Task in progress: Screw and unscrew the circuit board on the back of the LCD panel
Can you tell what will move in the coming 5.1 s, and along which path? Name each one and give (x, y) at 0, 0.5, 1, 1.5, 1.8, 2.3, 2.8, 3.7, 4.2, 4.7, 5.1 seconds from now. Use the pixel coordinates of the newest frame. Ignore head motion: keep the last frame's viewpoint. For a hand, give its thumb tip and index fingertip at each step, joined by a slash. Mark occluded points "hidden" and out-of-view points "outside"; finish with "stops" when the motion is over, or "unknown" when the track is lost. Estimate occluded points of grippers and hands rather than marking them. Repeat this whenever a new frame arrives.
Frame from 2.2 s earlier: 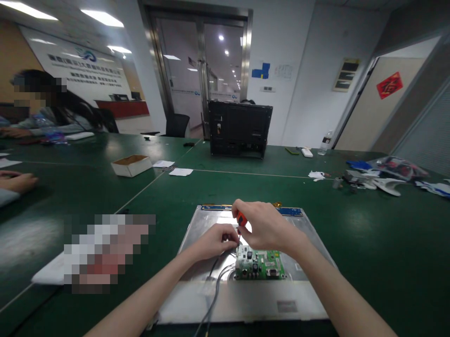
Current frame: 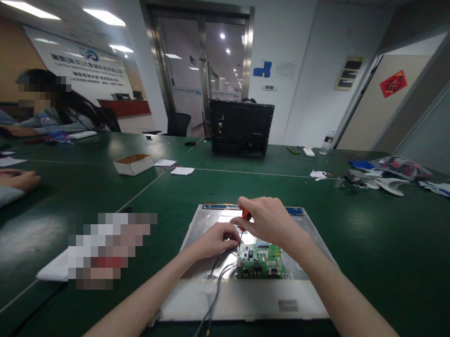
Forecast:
right hand: (234, 219)/(243, 214) (237, 220)/(243, 214) (240, 223)/(243, 215) (244, 222)/(243, 214) (237, 218)/(245, 214) (236, 219)/(245, 214) (235, 222)/(242, 215) (245, 217)/(244, 212) (244, 219)/(243, 212) (240, 219)/(245, 219) (236, 221)/(245, 217)

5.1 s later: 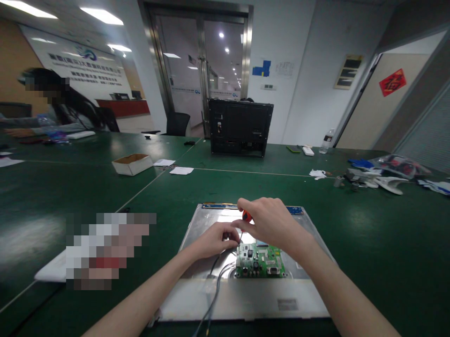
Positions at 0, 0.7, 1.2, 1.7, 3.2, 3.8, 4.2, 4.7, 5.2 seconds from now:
right hand: (236, 221)/(244, 217) (236, 219)/(245, 216) (234, 221)/(243, 216) (241, 221)/(241, 215) (244, 219)/(242, 213) (246, 221)/(243, 214) (240, 218)/(245, 216) stops

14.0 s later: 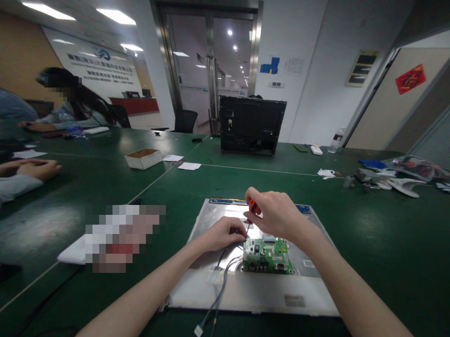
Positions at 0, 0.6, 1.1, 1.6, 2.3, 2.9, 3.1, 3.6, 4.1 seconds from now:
orange-handled screwdriver: (252, 210) (252, 211) (252, 211) (251, 210) (251, 209) (259, 204) (260, 202) (260, 203) (265, 207)
left hand: (244, 240)/(246, 241) (244, 240)/(245, 240) (244, 240)/(248, 240) (245, 240)/(248, 243) (245, 240)/(248, 244) (240, 232)/(246, 233) (237, 226)/(249, 220) (238, 225)/(241, 228) (240, 236)/(242, 237)
right hand: (249, 214)/(250, 205) (254, 216)/(247, 206) (254, 217)/(250, 210) (248, 213)/(247, 207) (245, 212)/(249, 204) (251, 204)/(256, 198) (253, 203)/(258, 196) (252, 204)/(258, 199) (258, 208)/(261, 202)

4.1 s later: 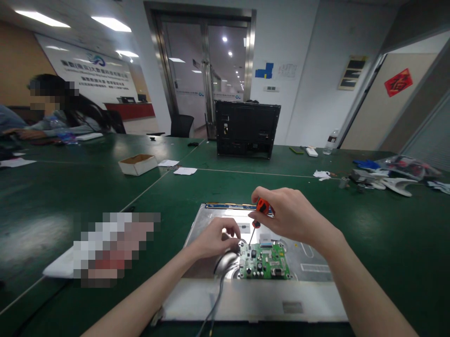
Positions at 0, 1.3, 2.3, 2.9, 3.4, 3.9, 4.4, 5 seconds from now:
orange-handled screwdriver: (260, 212) (249, 236) (243, 242) (244, 241) (244, 243) stops
left hand: (237, 242)/(238, 243) (239, 280)/(244, 277) (238, 279)/(240, 276) (235, 278)/(240, 276) (235, 276)/(239, 275) stops
right hand: (254, 213)/(256, 206) (245, 244)/(242, 236) (241, 248)/(238, 240) (241, 248)/(245, 241) (240, 248)/(244, 244) (240, 249)/(246, 245) (241, 251)/(246, 245) (245, 254)/(246, 246)

